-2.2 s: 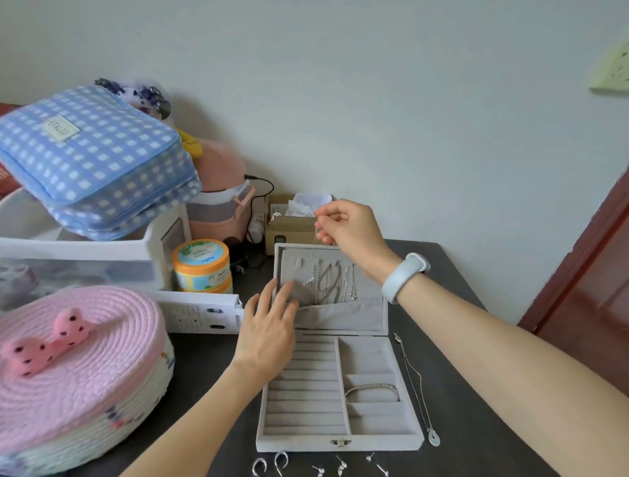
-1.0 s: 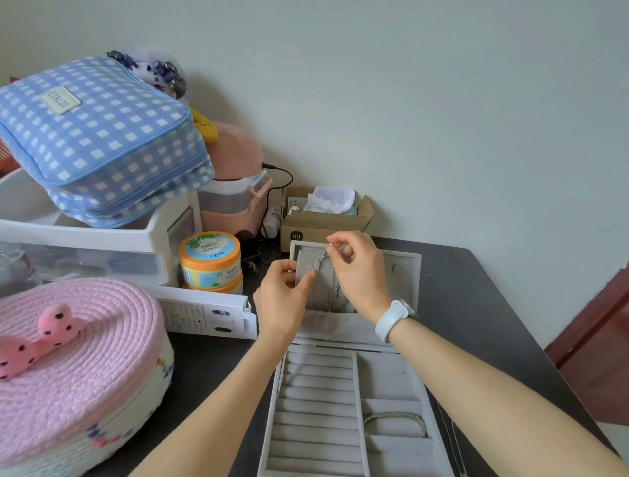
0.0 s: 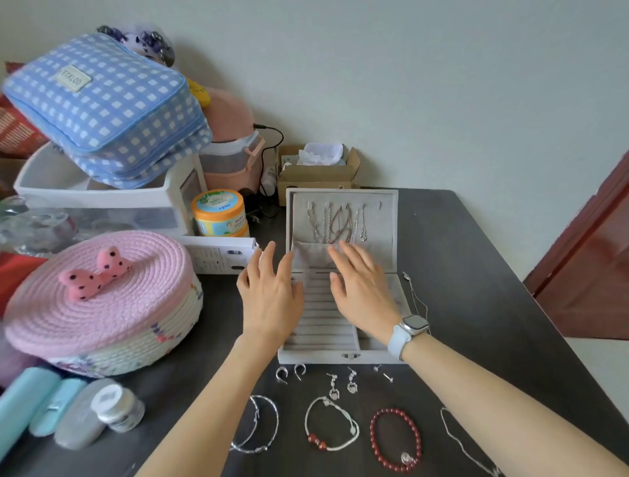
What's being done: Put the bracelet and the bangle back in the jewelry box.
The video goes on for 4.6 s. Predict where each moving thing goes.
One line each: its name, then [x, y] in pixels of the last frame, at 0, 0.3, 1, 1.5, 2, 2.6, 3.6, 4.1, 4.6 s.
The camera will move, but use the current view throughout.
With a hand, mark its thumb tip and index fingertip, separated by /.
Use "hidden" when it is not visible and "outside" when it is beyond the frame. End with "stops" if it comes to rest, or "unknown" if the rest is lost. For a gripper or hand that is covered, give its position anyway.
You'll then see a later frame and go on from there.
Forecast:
silver bangle: [239, 424] [239, 424] [231, 438] [235, 389] [314, 303] [366, 292] [373, 297] stops
silver bangle: [255, 425] [255, 425] [262, 427] [334, 329] [371, 291] stops
white cord bracelet with red beads: [331, 425] [331, 425] [331, 425] [331, 425] [331, 425] [331, 425] [331, 425] [341, 439] [390, 316]
left hand: [296, 283]/[288, 254] [251, 363]/[248, 341] [222, 399]/[217, 400] [210, 375]/[218, 369] [295, 295]/[301, 290] [353, 275]/[357, 271] [315, 402]/[314, 388] [335, 401]/[335, 407] [368, 304]/[369, 307]
right hand: [332, 272]/[330, 250] [340, 353]/[331, 336] [283, 404]/[275, 388] [360, 320]/[351, 309] [391, 277]/[382, 278] [409, 289]/[395, 278] [399, 402]/[384, 391] [352, 419]/[344, 397] [416, 308]/[407, 304]

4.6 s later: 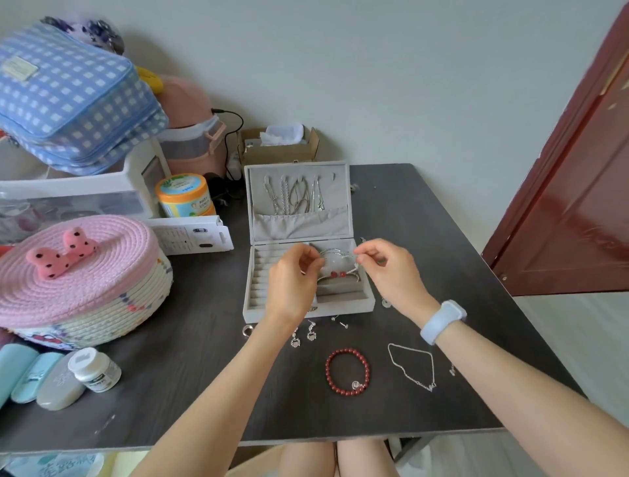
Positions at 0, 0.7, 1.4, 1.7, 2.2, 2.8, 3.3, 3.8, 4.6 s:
red bead bracelet: [347, 372] [347, 372] [347, 372] [347, 372] [351, 347] [342, 269] [341, 274] stops
left hand: [318, 257]/[319, 259] [328, 278]/[319, 293] [326, 277]/[327, 274] [315, 326]/[307, 294] [315, 331]/[302, 305] [313, 294]/[307, 271] [322, 281]/[328, 262] [328, 291]/[321, 295] [396, 362]/[387, 341]
right hand: [361, 257]/[352, 254] [354, 267]/[347, 269] [362, 274]/[341, 262] [358, 325]/[353, 314] [356, 317]/[351, 319] [362, 255]/[347, 254] [358, 261]/[346, 266] [351, 269]/[345, 270] [482, 311]/[467, 295]

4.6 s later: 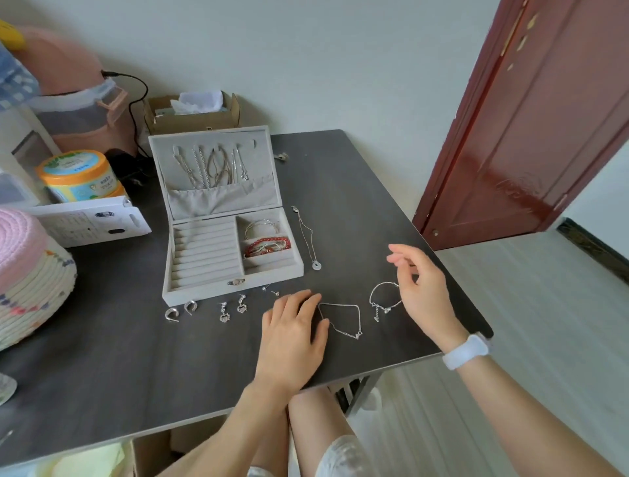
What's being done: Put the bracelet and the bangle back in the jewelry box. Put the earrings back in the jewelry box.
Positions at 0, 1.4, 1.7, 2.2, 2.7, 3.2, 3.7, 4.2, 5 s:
silver chain bracelet: [341, 320] [263, 233] [264, 243] [265, 248] stops
silver hoop earring: [172, 315] [172, 315] [172, 315] [172, 315] [172, 315] [164, 314] [156, 314] hidden hidden
silver hoop earring: [191, 307] [191, 307] [191, 307] [191, 307] [191, 307] [191, 307] hidden hidden [234, 225]
left hand: [325, 320]/[319, 302] [238, 206]/[241, 216] [235, 240]/[236, 246] [244, 240]/[246, 241] [157, 297]/[149, 282] [170, 306]/[163, 297] [163, 309]/[155, 307] [143, 307]/[141, 303] [195, 225]/[200, 221]
right hand: [399, 261]/[387, 248] [290, 240]/[284, 235] [289, 231]/[280, 229] [281, 234]/[278, 237] [244, 277]/[241, 256] [194, 307]/[192, 305] [186, 317]/[194, 314] [187, 321]/[195, 324] [233, 222]/[226, 214]

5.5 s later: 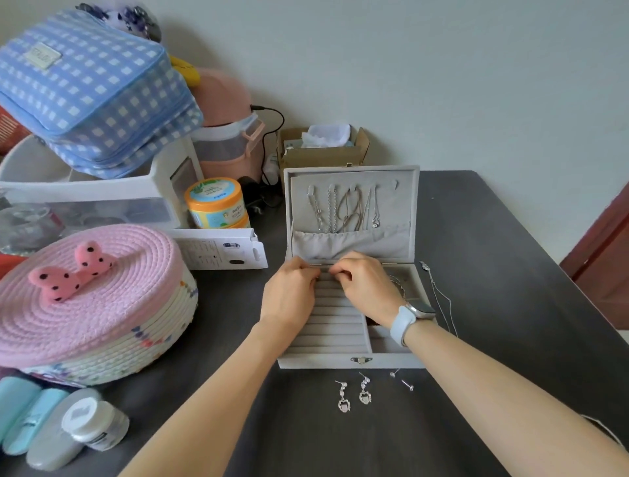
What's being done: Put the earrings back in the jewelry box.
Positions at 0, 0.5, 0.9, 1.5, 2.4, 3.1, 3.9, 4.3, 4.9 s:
silver drop earring: [343, 398] [343, 398] [343, 398] [343, 398] hidden [320, 383] [314, 310] stops
silver drop earring: [365, 390] [365, 390] [365, 390] [365, 390] [362, 394] [353, 403] [336, 313] stops
left hand: [309, 272]/[319, 266] [292, 302]/[302, 285] [297, 299]/[307, 281] [298, 296]/[308, 275] [332, 388]/[339, 377] [308, 365]/[315, 360] [305, 296]/[318, 296] [310, 298]/[318, 296] [308, 320]/[313, 305]
right hand: [341, 270]/[331, 268] [330, 272]/[327, 270] [328, 271]/[325, 267] [342, 277]/[335, 270] [363, 372]/[359, 368] [352, 379]/[344, 381] [342, 292]/[330, 294] [335, 294]/[332, 294] [347, 310]/[331, 307]

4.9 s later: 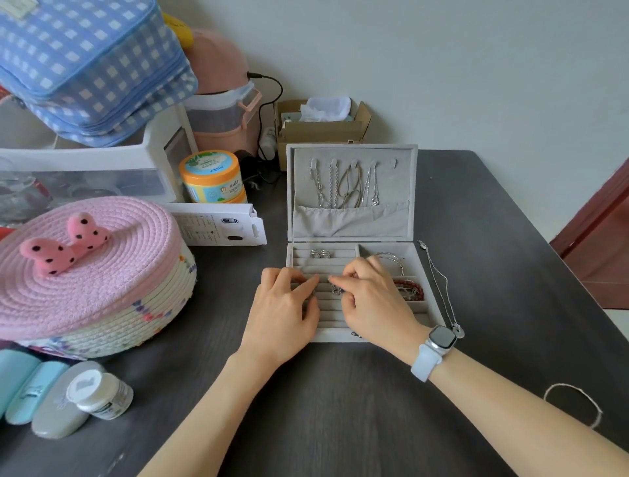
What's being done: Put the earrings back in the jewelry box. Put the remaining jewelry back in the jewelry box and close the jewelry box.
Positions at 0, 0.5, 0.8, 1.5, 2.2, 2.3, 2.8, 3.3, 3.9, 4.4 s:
silver charm bracelet: [573, 404] [573, 404] [573, 404] [554, 353] [538, 310] [526, 270] [500, 212] [506, 209] stops
silver necklace with round pendant: [440, 287] [440, 287] [440, 287] [440, 287] [440, 287] [440, 287] [440, 287] [440, 287] [440, 287] [470, 298]
left hand: [309, 296]/[313, 282] [310, 302]/[309, 268] [373, 371]/[377, 346] [443, 430]/[425, 396] [546, 325]/[522, 289] [538, 296]/[510, 256] [512, 232]/[492, 207] [506, 229]/[491, 206] [448, 271]/[450, 262] [476, 293]/[488, 272]
right hand: [348, 286]/[332, 284] [386, 275]/[365, 257] [436, 339]/[426, 333] [514, 386]/[502, 373] [564, 290]/[549, 290] [552, 264]/[539, 261] [525, 207]/[515, 207] [530, 222]/[526, 215] [465, 315]/[466, 303] [512, 304]/[508, 302]

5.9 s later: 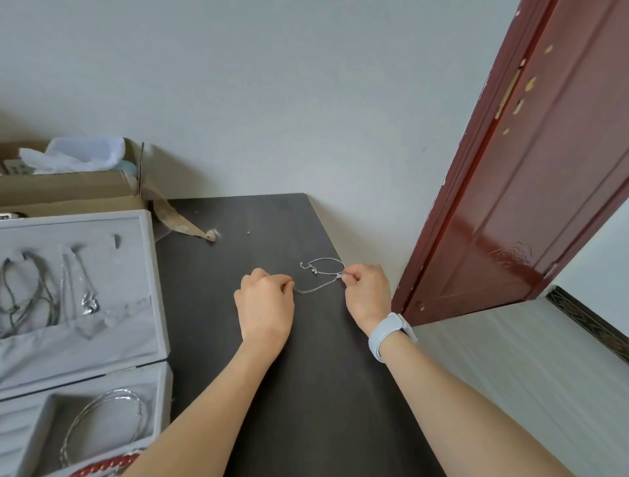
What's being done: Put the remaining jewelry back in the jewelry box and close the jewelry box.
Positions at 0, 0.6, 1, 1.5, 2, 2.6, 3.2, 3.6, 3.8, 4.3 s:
silver necklace with round pendant: [314, 288] [285, 307] stops
small silver stud earring: hidden hidden hidden outside hidden hidden [348, 288] stops
left hand: [280, 277]/[290, 279] [291, 319]/[277, 267] outside outside outside [283, 369]/[286, 375] [330, 278]/[335, 282] [326, 275]/[328, 268] [310, 314]/[310, 288] [23, 286]/[31, 231]
right hand: [348, 276]/[342, 286] [344, 343]/[346, 313] outside outside outside [356, 379]/[347, 377] [352, 285]/[345, 287] [371, 288]/[368, 302] [363, 293]/[365, 277] [164, 286]/[169, 253]

